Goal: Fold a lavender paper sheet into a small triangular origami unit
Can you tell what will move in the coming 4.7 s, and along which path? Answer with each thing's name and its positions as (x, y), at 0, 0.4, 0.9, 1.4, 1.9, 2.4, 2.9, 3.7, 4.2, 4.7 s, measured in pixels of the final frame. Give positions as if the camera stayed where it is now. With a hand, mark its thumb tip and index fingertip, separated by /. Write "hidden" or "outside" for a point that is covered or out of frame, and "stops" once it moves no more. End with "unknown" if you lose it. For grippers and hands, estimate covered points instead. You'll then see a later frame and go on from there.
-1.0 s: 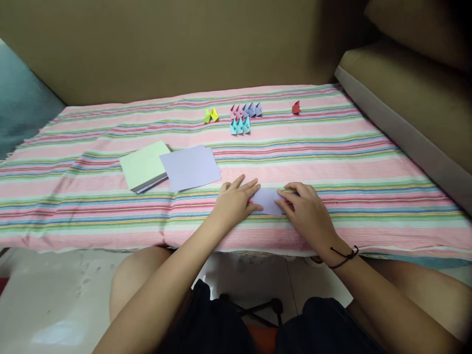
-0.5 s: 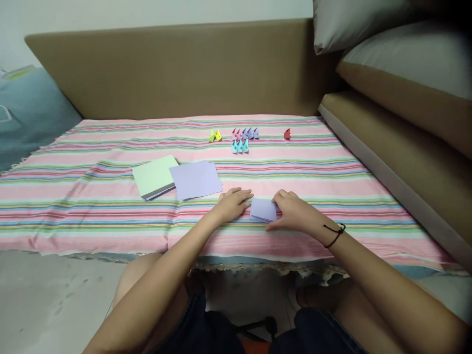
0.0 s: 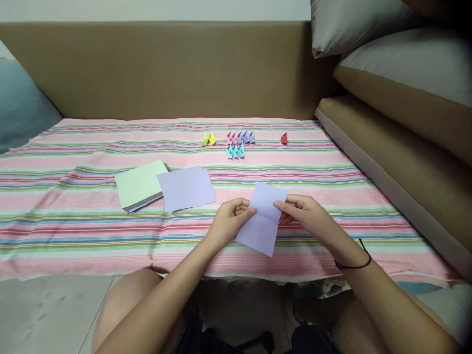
creased lavender paper sheet: (262, 218) (267, 215) (270, 214) (272, 222) (273, 214) (286, 223) (269, 224) stops
left hand: (260, 209)/(257, 210) (260, 204)/(256, 201) (260, 207)/(255, 202) (269, 217)/(273, 214) (259, 211)/(257, 216) (247, 210)/(256, 212) (253, 234)/(247, 245) (270, 247)/(278, 233) (269, 242)/(278, 232) (269, 243)/(277, 227)
right hand: (274, 203)/(274, 212) (276, 215)/(268, 221) (277, 211)/(275, 219) (279, 215)/(281, 222) (293, 212)/(288, 211) (310, 214)/(304, 214) (297, 236)/(294, 239) (287, 219)/(292, 225) (286, 220)/(294, 230) (287, 220)/(295, 230)

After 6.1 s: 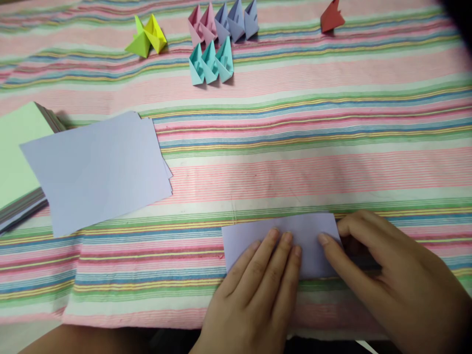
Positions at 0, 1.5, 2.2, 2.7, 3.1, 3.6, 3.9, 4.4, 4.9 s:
creased lavender paper sheet: (282, 248) (276, 246) (308, 339) hidden hidden (296, 311) hidden hidden hidden
left hand: (302, 310)/(302, 255) (281, 291)/(300, 252) (287, 301)/(306, 260) unknown
right hand: (325, 239)/(337, 254) (331, 251)/(314, 226) (338, 268)/(314, 250) unknown

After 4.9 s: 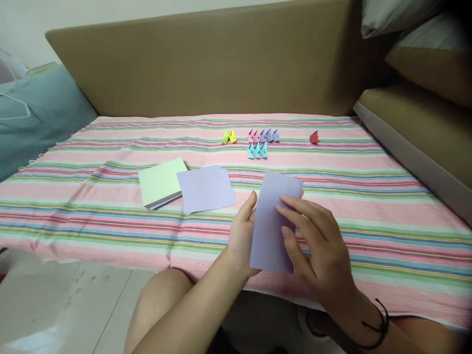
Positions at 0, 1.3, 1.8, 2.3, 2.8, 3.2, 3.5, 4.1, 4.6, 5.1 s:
creased lavender paper sheet: (277, 222) (282, 224) (291, 219) (295, 235) (296, 234) (297, 236) (297, 236) (297, 238) (286, 231) (291, 241)
left hand: (256, 193)/(290, 191) (273, 204)/(293, 209) (266, 186)/(275, 209) (290, 207)/(289, 215) (288, 206)/(291, 211) (289, 207)/(290, 216) (289, 208)/(290, 215) (288, 208)/(287, 218) (281, 203)/(277, 214) (289, 211)/(284, 218)
right hand: (288, 232)/(278, 208) (278, 228)/(285, 190) (307, 205)/(298, 199) (304, 209)/(292, 202) (304, 210)/(294, 204) (304, 210)/(294, 204) (304, 209)/(293, 203) (302, 209)/(293, 203) (294, 226)/(281, 215) (309, 214)/(313, 222)

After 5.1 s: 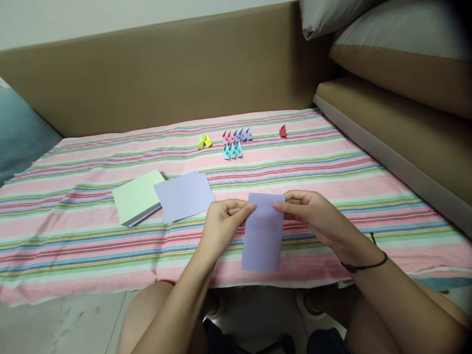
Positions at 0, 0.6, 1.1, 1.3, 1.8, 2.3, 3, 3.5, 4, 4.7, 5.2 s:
creased lavender paper sheet: (263, 232) (264, 231) (265, 236) (264, 234) (261, 229) (266, 237) (265, 230) (260, 226) (266, 215) (270, 196) (260, 222)
left hand: (258, 205)/(256, 212) (258, 204)/(256, 212) (259, 206)/(258, 211) (259, 206)/(257, 212) (256, 203)/(254, 209) (260, 206)/(258, 213) (254, 201)/(253, 208) (250, 197)/(249, 205) (254, 197)/(257, 201) (259, 205)/(259, 211) (249, 197)/(251, 204)
right hand: (275, 205)/(281, 211) (277, 201)/(283, 207) (280, 197)/(287, 206) (280, 198)/(284, 204) (274, 204)/(276, 212) (276, 195)/(275, 211) (269, 205)/(277, 220) (265, 212)/(266, 225) (271, 207)/(274, 219) (280, 195)/(278, 204) (266, 212)/(259, 214)

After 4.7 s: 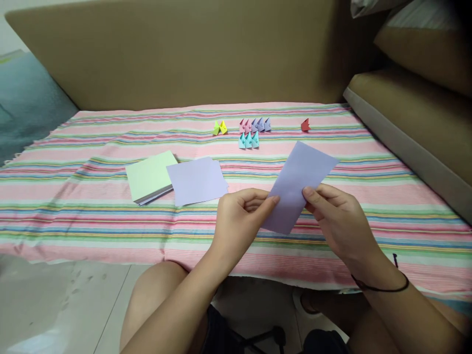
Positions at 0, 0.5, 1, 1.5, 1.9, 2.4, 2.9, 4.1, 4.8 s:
creased lavender paper sheet: (294, 189) (280, 215) (281, 222) (294, 201) (290, 198) (293, 195) (294, 195) (293, 191) (283, 185)
left hand: (282, 197)/(281, 203) (272, 187)/(272, 195) (269, 184)/(267, 196) (283, 204)/(284, 190) (281, 206)/(280, 190) (284, 209)/(284, 194) (285, 209)/(284, 196) (282, 206)/(279, 188) (274, 199)/(269, 181)
right hand: (304, 189)/(300, 198) (287, 206)/(277, 207) (288, 210)/(280, 218) (301, 197)/(304, 211) (299, 197)/(292, 199) (297, 202)/(288, 191) (297, 202)/(289, 189) (300, 200)/(292, 202) (289, 210)/(290, 224)

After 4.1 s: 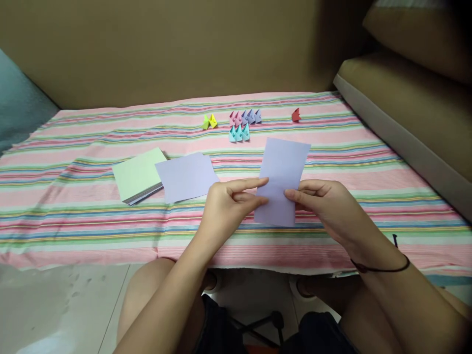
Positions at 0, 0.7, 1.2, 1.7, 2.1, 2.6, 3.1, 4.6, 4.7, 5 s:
creased lavender paper sheet: (280, 182) (270, 177) (267, 170) (271, 173) (272, 173) (267, 224) (264, 242) (262, 233) (277, 235) (262, 210)
left hand: (269, 198)/(267, 180) (262, 191)/(257, 174) (263, 187)/(253, 170) (268, 188)/(257, 172) (268, 189)/(257, 171) (270, 194)/(262, 196) (258, 218)/(256, 214) (243, 217)/(245, 221) (259, 218)/(261, 222) (247, 196)/(249, 204)
right hand: (286, 191)/(281, 194) (277, 201)/(279, 215) (289, 173)/(282, 175) (284, 171)/(280, 171) (290, 166)/(278, 168) (269, 200)/(273, 218) (267, 221)/(277, 238) (312, 212)/(297, 185) (295, 222)/(281, 216) (322, 183)/(313, 186)

